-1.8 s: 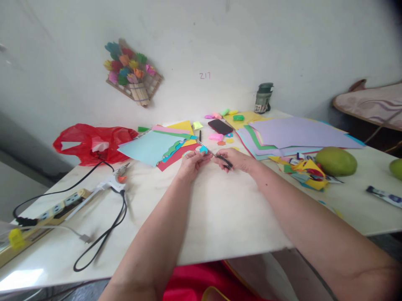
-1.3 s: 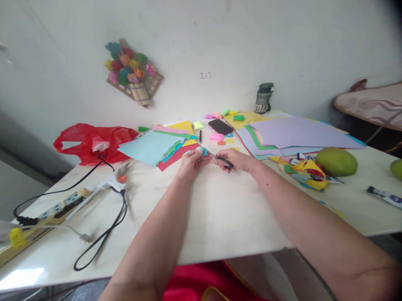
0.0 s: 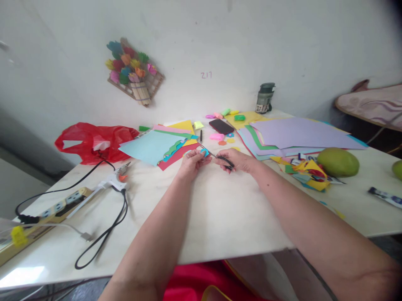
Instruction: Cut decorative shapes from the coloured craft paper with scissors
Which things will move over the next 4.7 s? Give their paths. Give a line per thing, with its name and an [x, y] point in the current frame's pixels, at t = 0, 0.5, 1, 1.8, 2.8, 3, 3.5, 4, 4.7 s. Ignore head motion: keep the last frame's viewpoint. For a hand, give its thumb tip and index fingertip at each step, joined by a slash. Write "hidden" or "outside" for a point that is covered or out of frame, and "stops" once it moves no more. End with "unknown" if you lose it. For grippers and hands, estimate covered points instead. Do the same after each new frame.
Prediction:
black-handled scissors: [219, 158] [219, 158] [222, 153] [222, 148] [220, 158] stops
left hand: [206, 153]/[204, 154] [206, 153]/[204, 154] [208, 154]/[206, 155] [214, 159]/[210, 158] [205, 151]/[204, 153] stops
right hand: [213, 162]/[219, 164] [212, 162]/[220, 164] [214, 158]/[220, 158] [218, 157]/[217, 148] [214, 162]/[221, 164] [214, 162]/[221, 164] stops

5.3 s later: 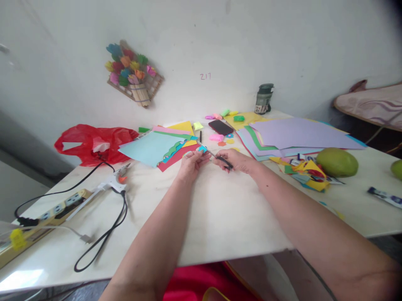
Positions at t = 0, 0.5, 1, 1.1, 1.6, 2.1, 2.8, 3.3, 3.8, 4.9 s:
black-handled scissors: [219, 158] [218, 158] [218, 159] [218, 159] [218, 158] [218, 158] [222, 155] [222, 157] [223, 161] [225, 163]
small blue paper flower cutout: [203, 150] [203, 150] [203, 151] [204, 151] [204, 152] [204, 152] [205, 152] [208, 154] [212, 156] [217, 165]
left hand: [203, 151]/[204, 153] [205, 152]/[206, 153] [204, 153]/[203, 155] [204, 153]/[203, 155] [205, 153]/[202, 156] [205, 153]/[203, 156] [208, 155]/[204, 157] [211, 159]/[208, 159] [212, 158]/[212, 161] [196, 150]/[199, 154]
right hand: [211, 164]/[216, 163] [213, 162]/[216, 163] [212, 165]/[218, 165] [212, 164]/[218, 165] [212, 164]/[217, 164] [211, 164]/[216, 164] [213, 161]/[220, 160] [225, 161]/[225, 159] [227, 160]/[227, 158] [221, 158]/[218, 157]

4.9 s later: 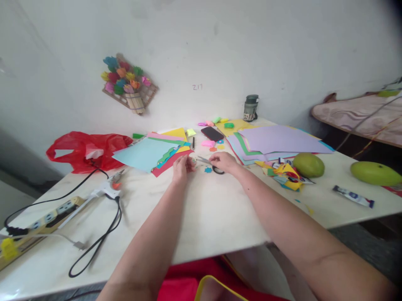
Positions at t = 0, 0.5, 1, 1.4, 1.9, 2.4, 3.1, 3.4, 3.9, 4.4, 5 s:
black-handled scissors: [212, 165] [212, 165] [212, 165] [212, 165] [212, 165] [212, 165] [212, 163] [212, 162] [212, 156] [206, 160] [206, 161]
small blue paper flower cutout: [208, 170] [207, 168] [205, 160] [205, 162] [203, 161] [202, 162] [199, 160] stops
left hand: [188, 156]/[191, 159] [192, 156]/[193, 161] [201, 160]/[202, 163] [203, 164]/[201, 166] [204, 164]/[202, 165] [204, 162]/[201, 163] [201, 160]/[199, 160] stops
right hand: [212, 163]/[210, 162] [211, 168]/[208, 169] [208, 160]/[207, 161] [207, 158]/[208, 161] [204, 161]/[206, 162] [204, 163]/[206, 165] [218, 166]/[218, 161] [221, 166]/[215, 160] [210, 160]/[208, 158] [204, 164]/[208, 168] [207, 165]/[208, 168]

